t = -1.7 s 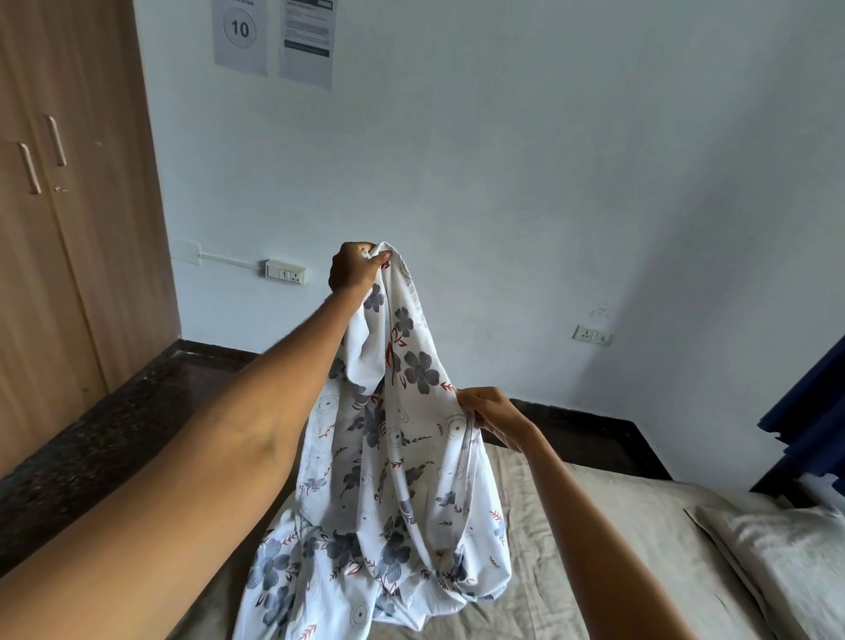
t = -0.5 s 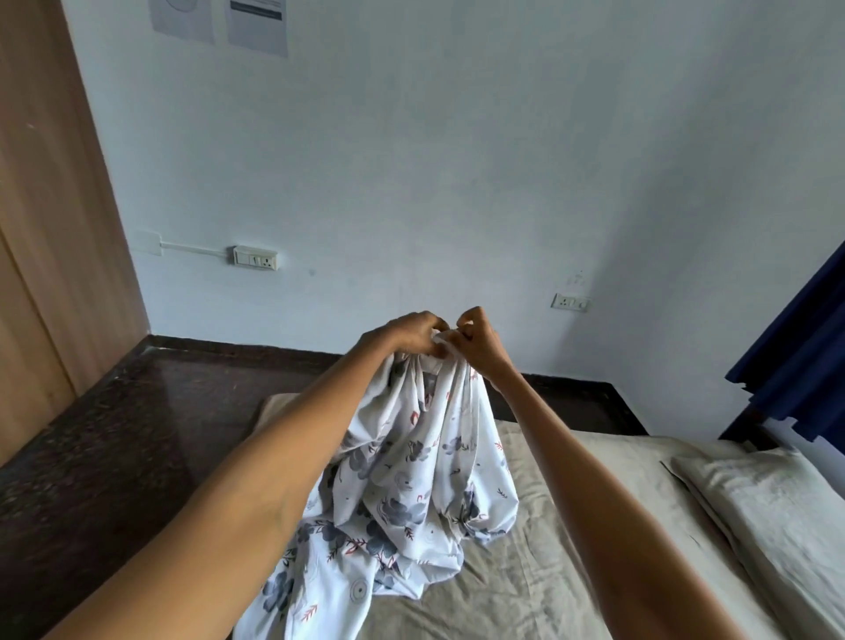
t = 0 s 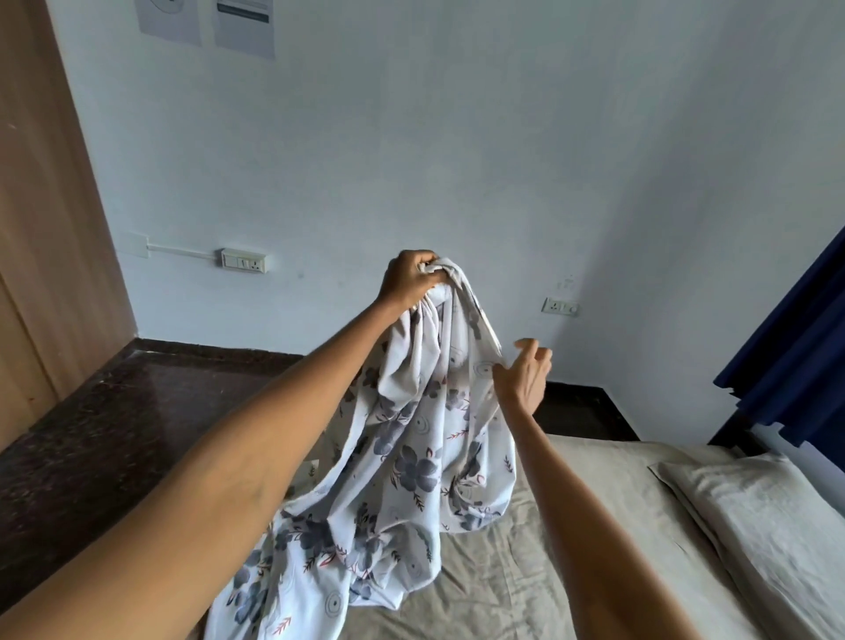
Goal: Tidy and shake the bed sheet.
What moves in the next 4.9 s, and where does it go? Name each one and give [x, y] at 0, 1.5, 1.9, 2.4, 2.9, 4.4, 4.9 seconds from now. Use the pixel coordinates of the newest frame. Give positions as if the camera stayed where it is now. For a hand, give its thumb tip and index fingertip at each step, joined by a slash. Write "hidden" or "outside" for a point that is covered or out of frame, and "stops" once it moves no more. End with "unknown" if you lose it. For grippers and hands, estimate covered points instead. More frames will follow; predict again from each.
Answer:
white floral bed sheet: [396, 462] [386, 443] [394, 443] [386, 447] [388, 450] [386, 458] [389, 463]
left hand: [450, 276]/[439, 281] [336, 267]/[331, 266] [338, 282]/[334, 279] [319, 290]/[317, 290] [315, 296]/[315, 291] [297, 317]/[294, 309] [290, 321]/[291, 315]
right hand: [500, 369]/[516, 351] [537, 362]/[531, 358] [581, 383]/[571, 386] [565, 368]/[557, 364] [573, 370]/[565, 363] [565, 352]/[565, 353] [588, 356]/[589, 360]

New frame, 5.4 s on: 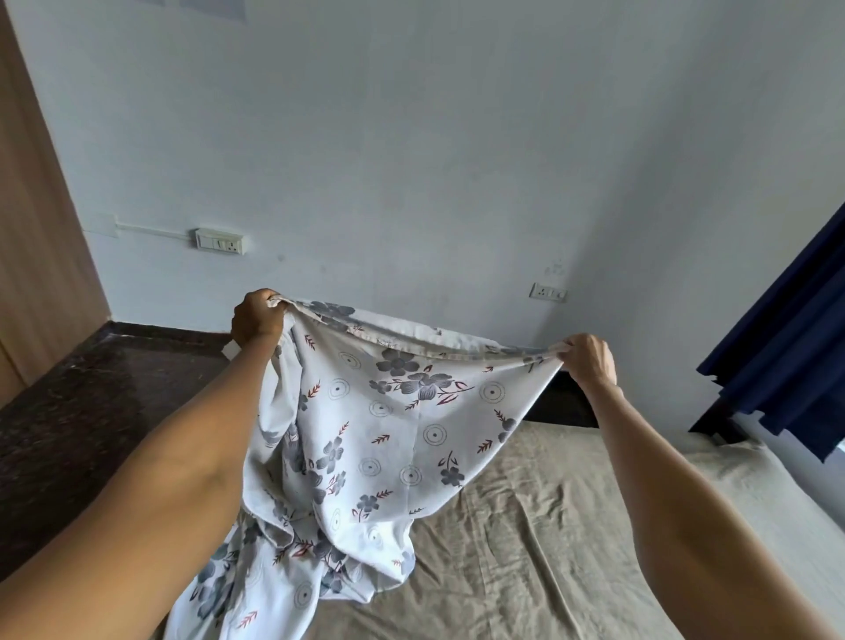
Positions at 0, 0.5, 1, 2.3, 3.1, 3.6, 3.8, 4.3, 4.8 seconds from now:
white floral bed sheet: [359, 455] [383, 450] [413, 436] [401, 493] [340, 460] [328, 472] [333, 478] [322, 474] [322, 491]
left hand: [281, 306]/[280, 301] [331, 323]/[326, 322] [378, 282]/[361, 286] [442, 331]/[442, 332] [371, 208]/[375, 193] [383, 252]/[392, 247] [382, 265]/[391, 260] [348, 262]/[355, 251] [336, 255]/[341, 246]
right hand: [569, 358]/[566, 360] [560, 338]/[558, 348] [573, 331]/[566, 333] [440, 334]/[434, 344] [393, 396]/[406, 389] [379, 296]/[393, 289] [391, 280]/[396, 277] [365, 356]/[385, 346] [394, 369]/[382, 354]

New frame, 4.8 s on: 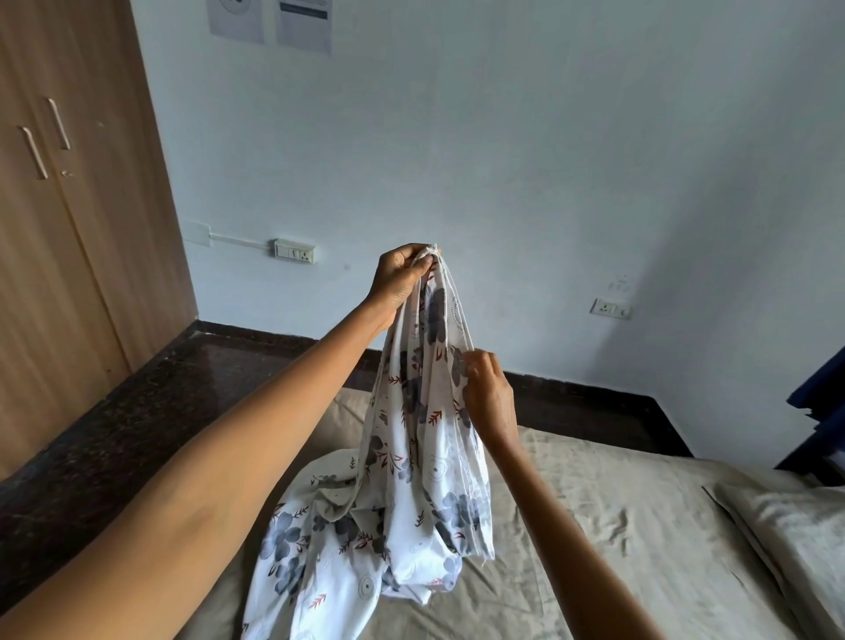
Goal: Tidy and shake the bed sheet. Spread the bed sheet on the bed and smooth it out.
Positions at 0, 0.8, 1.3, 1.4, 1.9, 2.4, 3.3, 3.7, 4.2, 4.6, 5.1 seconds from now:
white floral bed sheet: [407, 482] [406, 473] [403, 473] [402, 471] [384, 502] [385, 499] [391, 464] [439, 399] [621, 237] [534, 273] [456, 316]
left hand: [427, 267]/[429, 258] [431, 260]/[435, 251] [410, 256]/[413, 247] [398, 251]/[401, 242] [433, 371]/[429, 354] [424, 307]/[420, 302] [379, 319]/[377, 309] [413, 305]/[411, 250] [499, 48]/[481, 45] [387, 37]/[403, 47] [316, 113]/[313, 94]
right hand: [474, 374]/[463, 360] [450, 361]/[453, 352] [454, 366]/[460, 362] [457, 374]/[463, 387] [442, 357]/[450, 354] [442, 440]/[452, 434] [545, 371]/[550, 354] [643, 228]/[650, 222] outside outside [612, 116]/[595, 118]

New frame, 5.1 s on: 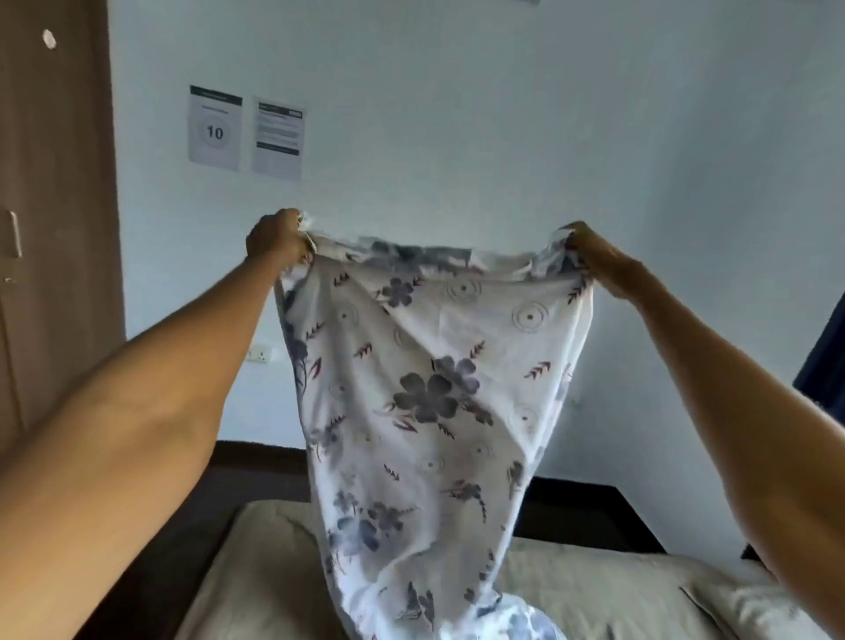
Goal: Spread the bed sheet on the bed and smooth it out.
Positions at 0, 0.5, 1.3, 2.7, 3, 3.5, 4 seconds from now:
white floral bed sheet: [429, 429] [404, 483] [378, 502] [446, 471] [450, 432] [453, 439] [455, 472]
left hand: [298, 248]/[296, 231] [285, 308]/[271, 316] [248, 320]/[250, 334] [318, 292]/[321, 309] [348, 269]/[344, 285] [377, 331]/[367, 345] [378, 380]/[372, 379]
right hand: [547, 261]/[535, 263] [581, 333]/[572, 331] [588, 338]/[584, 344] [630, 366]/[625, 363] [596, 347]/[593, 356] [586, 372]/[578, 379] [584, 395]/[575, 399]

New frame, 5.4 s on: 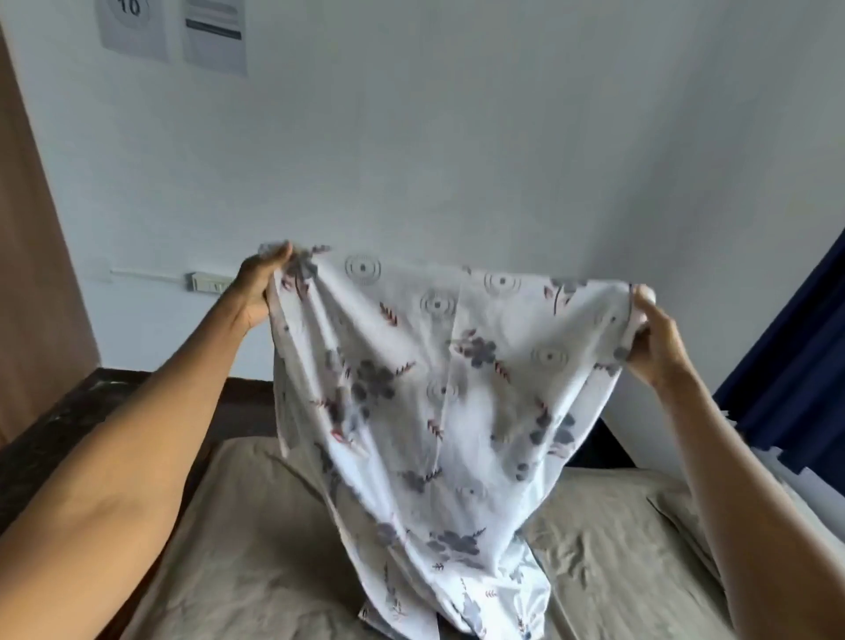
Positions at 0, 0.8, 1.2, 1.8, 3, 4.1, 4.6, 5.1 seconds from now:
white floral bed sheet: [442, 429] [458, 371] [450, 382] [443, 379] [408, 432] [417, 453] [385, 471] [348, 486]
left hand: [307, 253]/[318, 265] [312, 149]/[313, 163] [288, 176]/[294, 191] [298, 188]/[318, 201] [261, 244]/[262, 267] [290, 285]/[283, 291] [263, 292]/[262, 294] [212, 303]/[220, 316]
right hand: [622, 288]/[591, 302] [650, 159]/[641, 173] [643, 177]/[673, 191] [628, 221]/[609, 236] [614, 298]/[599, 321] [583, 304]/[576, 316] [566, 328]/[563, 342] [525, 333]/[523, 345]

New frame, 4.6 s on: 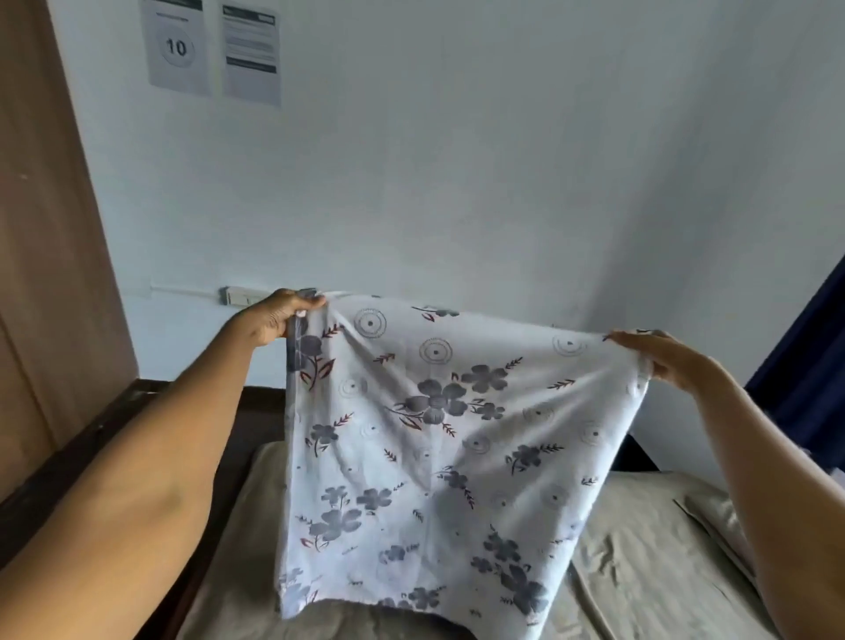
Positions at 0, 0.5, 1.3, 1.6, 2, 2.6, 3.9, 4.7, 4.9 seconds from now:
white floral bed sheet: [442, 455] [407, 470] [362, 403] [336, 474] [349, 460] [340, 422] [337, 312] [311, 523] [309, 548]
left hand: [329, 298]/[330, 300] [284, 309]/[288, 321] [163, 224]/[205, 235] [197, 298]/[210, 314] [202, 294]/[193, 301] [192, 282]/[198, 289] [215, 244]/[218, 240] [170, 563]/[169, 586] [184, 612]/[176, 633]
right hand: [601, 326]/[597, 339] [562, 332]/[560, 343] [613, 275]/[549, 275] [504, 326]/[493, 341] [505, 311]/[501, 325] [508, 289]/[499, 312] [455, 266]/[452, 273] [443, 549]/[450, 568] [433, 601]/[434, 617]

